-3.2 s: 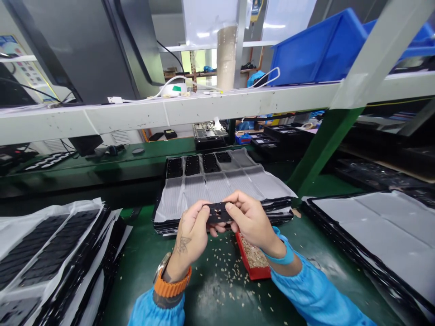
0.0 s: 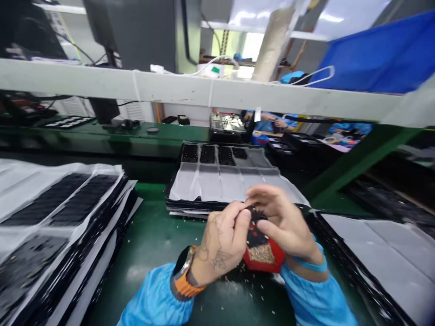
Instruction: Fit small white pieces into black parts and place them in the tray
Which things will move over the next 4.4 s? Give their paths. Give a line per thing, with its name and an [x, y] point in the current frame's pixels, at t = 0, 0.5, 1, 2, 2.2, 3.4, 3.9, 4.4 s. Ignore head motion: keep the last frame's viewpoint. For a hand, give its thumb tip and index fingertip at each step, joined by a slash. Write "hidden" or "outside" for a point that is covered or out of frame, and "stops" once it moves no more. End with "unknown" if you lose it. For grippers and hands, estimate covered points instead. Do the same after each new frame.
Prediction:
flat black plastic part: [256, 227] [246, 171] [242, 152] [241, 154] [240, 155] hidden hidden hidden
flat black plastic part: hidden hidden [171, 181] [186, 175] [174, 172] [177, 174] [177, 175] [232, 218]
left hand: [255, 215]/[261, 222] [176, 182]/[171, 180] [172, 180]/[168, 179] [191, 173]/[187, 176] [182, 171]/[177, 175] [185, 176]/[177, 173] [185, 178]/[177, 174] [233, 220]/[237, 206]

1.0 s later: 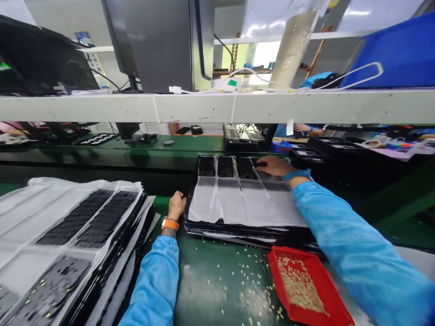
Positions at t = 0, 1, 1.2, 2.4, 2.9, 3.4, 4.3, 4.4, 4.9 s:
flat black plastic part: [184, 197] [203, 197] [190, 195] [193, 195] [193, 197] [261, 254] [247, 235] [246, 234] [261, 243]
left hand: [186, 196]/[181, 193] [208, 195]/[203, 198] [198, 193]/[193, 197] [201, 197]/[193, 194] [201, 200]/[193, 197] [262, 256]/[265, 238] [255, 233]/[255, 221] [255, 233]/[255, 222] [265, 245]/[265, 248]

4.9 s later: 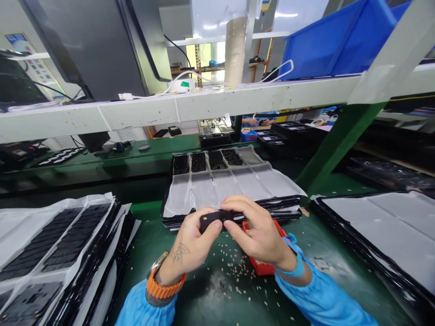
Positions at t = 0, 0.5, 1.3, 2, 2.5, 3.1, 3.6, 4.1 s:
flat black plastic part: [217, 218] [209, 224] [206, 224] [208, 224] [207, 223] [207, 222] [217, 216] [219, 213]
left hand: [221, 219]/[225, 222] [218, 225]/[229, 216] [219, 224]/[229, 223] [217, 225]/[224, 216] [217, 224]/[224, 214] [218, 222]/[224, 219] [220, 216]/[218, 217] [213, 209]/[212, 215]
right hand: [229, 220]/[222, 212] [218, 234]/[209, 232] [216, 235]/[206, 231] [218, 234]/[209, 236] [218, 234]/[207, 233] [216, 233]/[205, 231] [243, 203]/[238, 205] [221, 216]/[224, 219]

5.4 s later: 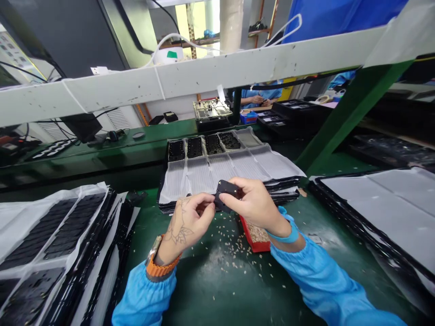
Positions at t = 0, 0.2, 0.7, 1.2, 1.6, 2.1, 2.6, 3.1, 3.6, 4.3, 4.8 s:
flat black plastic part: [226, 194] [224, 196] [225, 198] [226, 199] [224, 219] [226, 217] [228, 203] [228, 140] [230, 144] [228, 143] [226, 143]
left hand: [211, 204]/[216, 206] [210, 208]/[214, 212] [212, 207]/[211, 216] [220, 201]/[226, 216] [214, 217]/[204, 234] [213, 229]/[210, 241] [199, 205]/[202, 193] [160, 190]/[158, 187] [159, 190]/[159, 185] [161, 190]/[157, 186] [163, 196]/[162, 188]
right hand: [222, 195]/[228, 200] [221, 198]/[232, 206] [222, 201]/[231, 208] [230, 191]/[237, 202] [222, 204]/[220, 210] [227, 215]/[225, 222] [230, 184]/[229, 185] [227, 144]/[228, 141] [229, 150]/[230, 146] stops

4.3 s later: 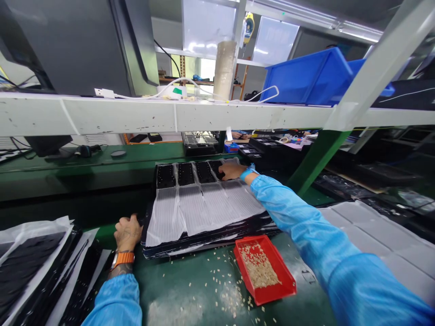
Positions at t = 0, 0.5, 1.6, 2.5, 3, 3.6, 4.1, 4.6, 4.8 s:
right hand: [220, 179]/[220, 174] [218, 178]/[219, 175] [218, 173]/[218, 167] [215, 170]/[215, 166] stops

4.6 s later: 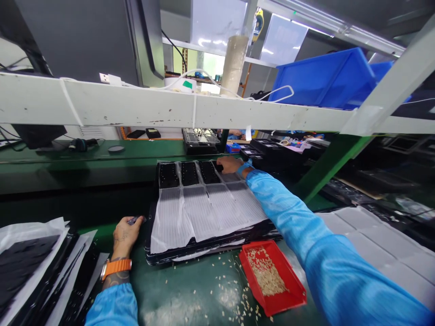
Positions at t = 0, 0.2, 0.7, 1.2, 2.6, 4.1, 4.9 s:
flat black plastic part: [133, 220] [133, 220] [133, 221] [132, 220] [244, 272] [233, 277] [234, 283]
left hand: [141, 216]/[136, 221] [141, 217]/[136, 220] [141, 216]/[136, 220] [141, 215]/[136, 220] [257, 288]/[235, 253] [235, 266]/[236, 255] [236, 271]/[237, 257]
right hand: [217, 170]/[217, 165] [217, 169]/[216, 165] [219, 171]/[219, 168] [220, 171]/[220, 167] [266, 256]/[257, 267] [259, 288]/[256, 299] [258, 296]/[263, 295]

